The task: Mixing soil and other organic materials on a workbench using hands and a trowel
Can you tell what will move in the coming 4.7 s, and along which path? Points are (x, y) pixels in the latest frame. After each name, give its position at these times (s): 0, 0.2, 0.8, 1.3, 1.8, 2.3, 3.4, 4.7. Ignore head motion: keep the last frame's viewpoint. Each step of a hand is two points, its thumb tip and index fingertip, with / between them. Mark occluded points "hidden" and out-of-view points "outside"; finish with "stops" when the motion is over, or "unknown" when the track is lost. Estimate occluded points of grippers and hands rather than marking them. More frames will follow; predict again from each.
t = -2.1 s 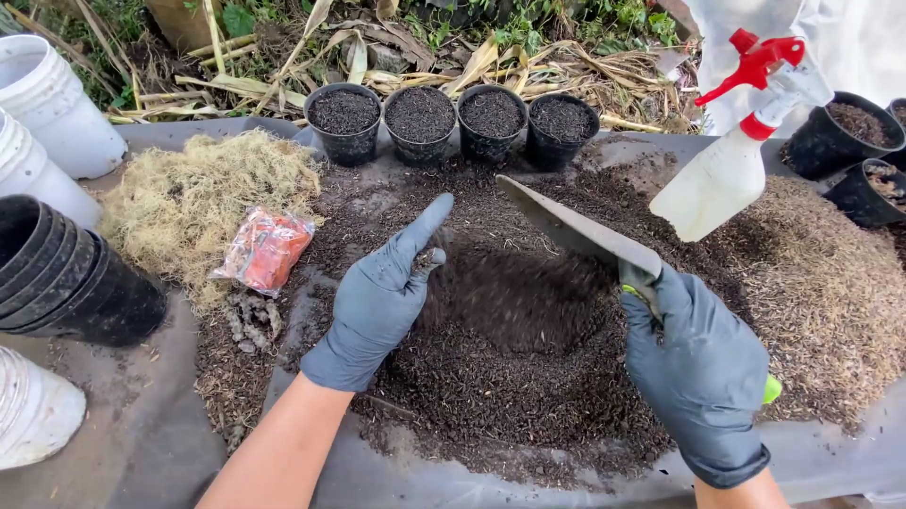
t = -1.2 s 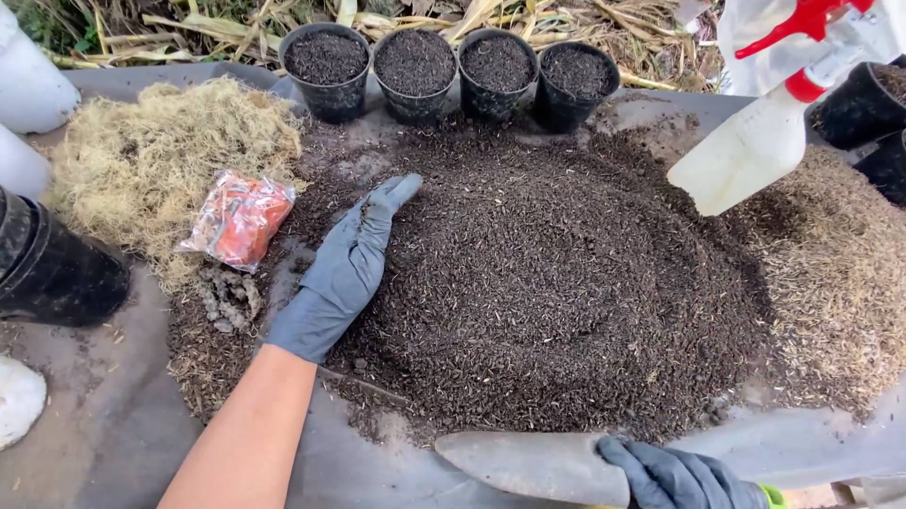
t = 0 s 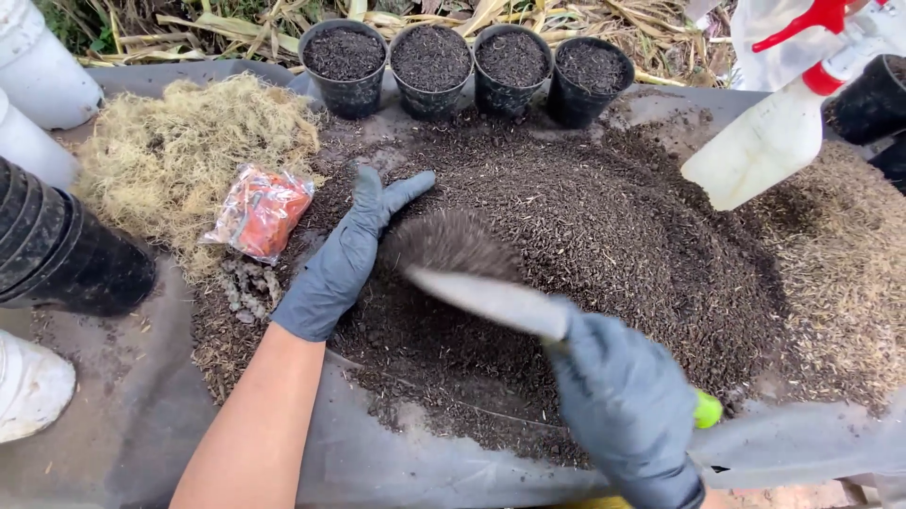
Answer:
gray garden trowel with green handle tip: (541, 317) (674, 303) (682, 380) (797, 363) (743, 319) (658, 364) (624, 277) (603, 144)
pile of dark soil mix: (545, 276) (537, 285) (539, 279) (543, 275) (540, 282) (554, 284) (548, 282) (530, 287)
left hand: (360, 173)/(431, 176) (391, 188)/(429, 177) (404, 194)/(436, 176) (404, 196)/(436, 177) (403, 193)/(435, 176) (404, 197)/(436, 179) (477, 260)/(470, 208) (403, 190)/(397, 159)
right hand: (547, 336)/(573, 296) (672, 331)/(675, 307) (739, 387)/(690, 349) (811, 372)/(802, 337) (800, 321)/(743, 293) (687, 381)/(680, 347) (674, 304)/(641, 250) (612, 177)/(618, 164)

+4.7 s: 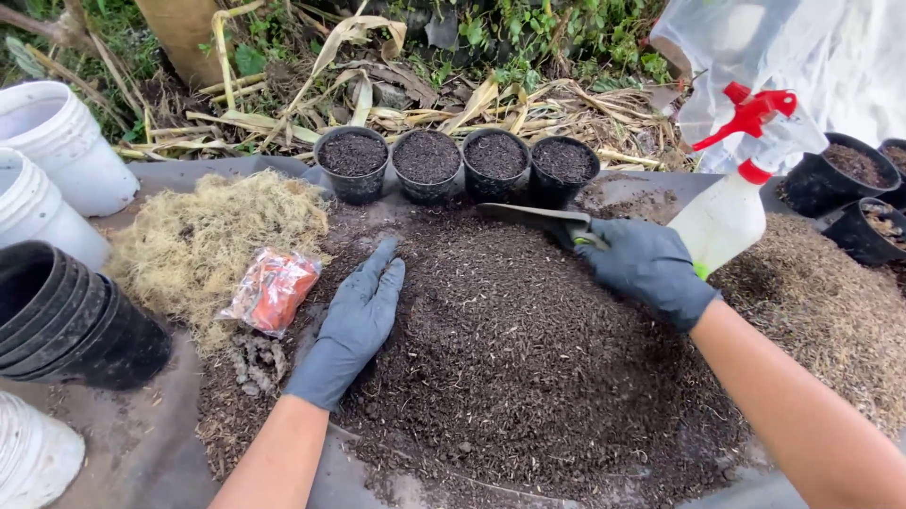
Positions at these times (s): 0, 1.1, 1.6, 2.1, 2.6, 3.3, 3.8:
gray garden trowel with green handle tip: (575, 223) (635, 313) (721, 307) (689, 301) stops
pile of dark soil mix: (517, 353) (542, 361) (550, 362) (544, 365) (552, 366) (529, 364) (508, 363)
left hand: (399, 266)/(394, 238) (447, 307)/(457, 267) (460, 317)/(464, 265) (477, 395)/(429, 241) (544, 307)/(550, 225) (490, 235)/(502, 212) (418, 179)/(444, 171)
right hand: (585, 252)/(590, 239) (706, 335)/(638, 288) (739, 333)/(732, 297) (597, 381)/(672, 282) (570, 310)/(567, 219) (555, 247)/(545, 214) (518, 313)/(500, 280)

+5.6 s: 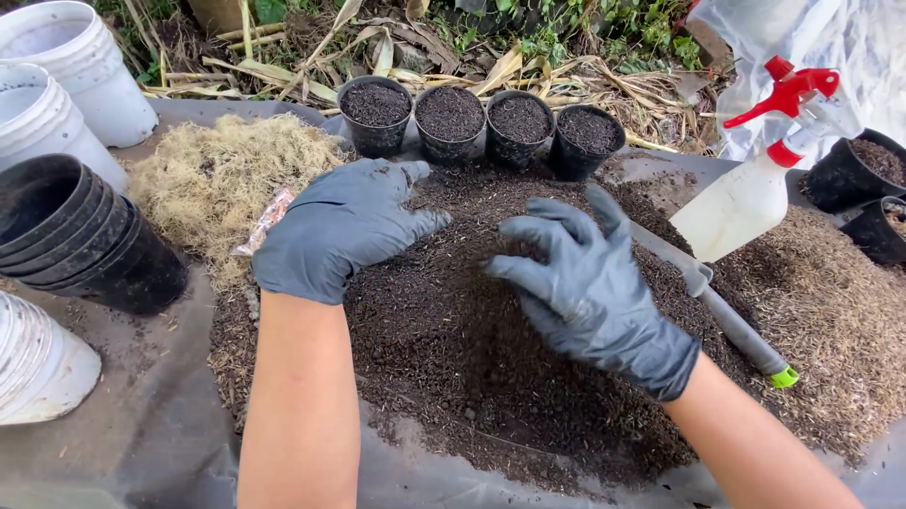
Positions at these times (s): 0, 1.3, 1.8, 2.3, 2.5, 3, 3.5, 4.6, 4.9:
pile of dark soil mix: (510, 325) (525, 326) (522, 315) (528, 319) (531, 326) (527, 333) (536, 326) stops
left hand: (452, 209)/(459, 165) (472, 223)/(454, 177) (475, 173)/(470, 166) (504, 162)/(500, 175) (510, 176)/(514, 182) (503, 306)/(503, 239) (464, 255)/(462, 232) (449, 212)/(454, 207) (468, 234)/(483, 226)
right hand: (519, 290)/(474, 267) (544, 323)/(551, 263) (559, 170)/(542, 166) (511, 197)/(495, 183) (526, 202)/(516, 180) (563, 322)/(546, 268) (595, 237)/(594, 221) (504, 354)/(484, 290) (495, 355)/(463, 320)

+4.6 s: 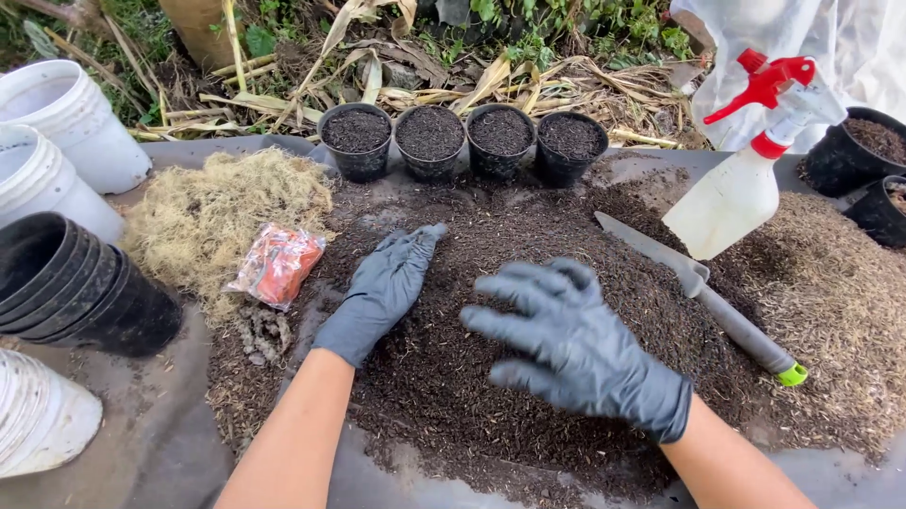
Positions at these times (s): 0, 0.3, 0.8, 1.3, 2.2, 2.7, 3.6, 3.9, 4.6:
pile of dark soil mix: (524, 332) (520, 337) (532, 330) (518, 336) (538, 351) (538, 336) stops
left hand: (431, 233)/(439, 226) (450, 254)/(466, 244) (386, 220)/(392, 215) (448, 248)/(452, 218) (530, 325)/(506, 236) (469, 243)/(475, 212) (463, 294)/(471, 255) (473, 280)/(485, 250) (518, 333)/(512, 264)
right hand: (489, 376)/(464, 312) (483, 375)/(446, 344) (439, 445)/(399, 393) (568, 283)/(553, 253) (582, 337)/(605, 248) (551, 239)/(556, 177) (562, 262)/(549, 246) (552, 254)/(552, 250) (546, 328)/(511, 282)

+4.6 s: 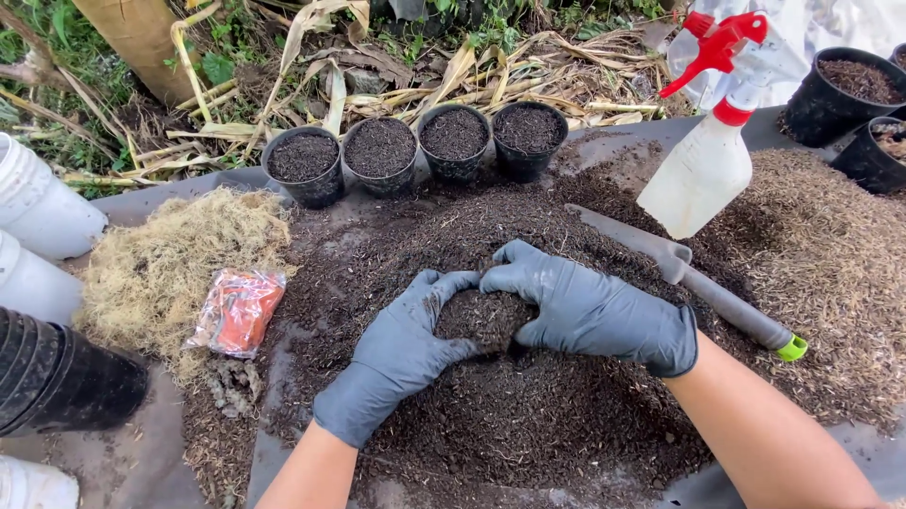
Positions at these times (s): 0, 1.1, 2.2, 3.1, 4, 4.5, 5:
gray garden trowel with green handle tip: (679, 267) (679, 267) (680, 269) (620, 237) (558, 208) (564, 233) (497, 200)
pile of dark soil mix: (510, 346) (505, 345) (518, 348) (510, 338) (490, 349) stops
left hand: (488, 347)/(477, 273) (466, 342)/(450, 253) (393, 301)/(354, 249) (396, 293)/(363, 249) (372, 281)/(340, 234) stops
right hand: (515, 339)/(472, 296) (542, 305)/(502, 279) (693, 306)/(699, 264) (627, 257)/(633, 256) (573, 226)/(577, 209) (570, 254)/(566, 238) (504, 217)/(501, 202)

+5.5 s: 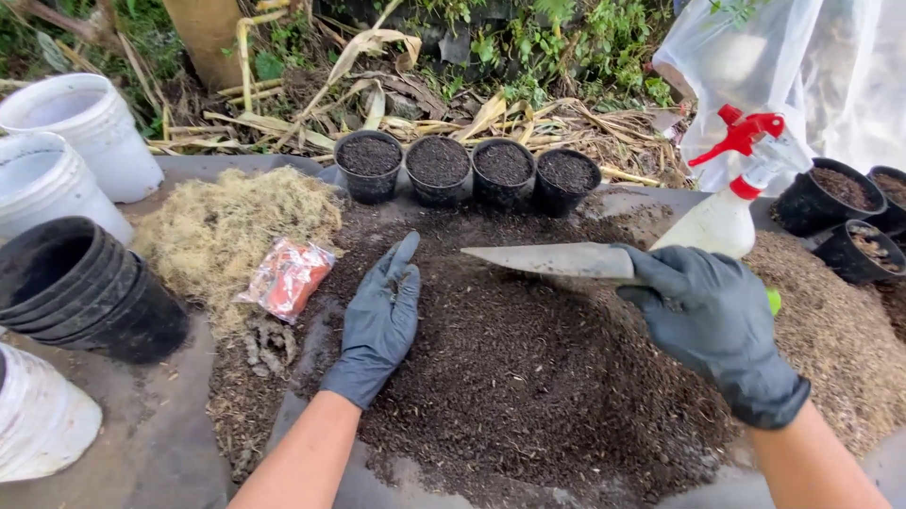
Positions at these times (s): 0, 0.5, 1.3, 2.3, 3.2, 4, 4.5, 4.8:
gray garden trowel with green handle tip: (616, 263) (707, 347) (645, 363) (615, 381) (623, 408) (715, 334) (706, 273) (667, 276)
pile of dark soil mix: (517, 353) (525, 356) (526, 353) (528, 354) (528, 350) (529, 358) (537, 355) (524, 348)
left hand: (415, 272)/(411, 236) (407, 298)/(437, 265) (430, 285)/(434, 254) (442, 295)/(462, 274) (458, 418)/(418, 298) (425, 297)/(417, 256) (417, 294)/(416, 259) (407, 288)/(411, 259)
right hand: (624, 281)/(622, 255) (697, 368)/(707, 348) (646, 383)/(655, 364) (623, 401)/(640, 378) (647, 409)/(629, 384) (708, 352)/(724, 361) (707, 287)/(722, 314) (679, 294)/(685, 305)

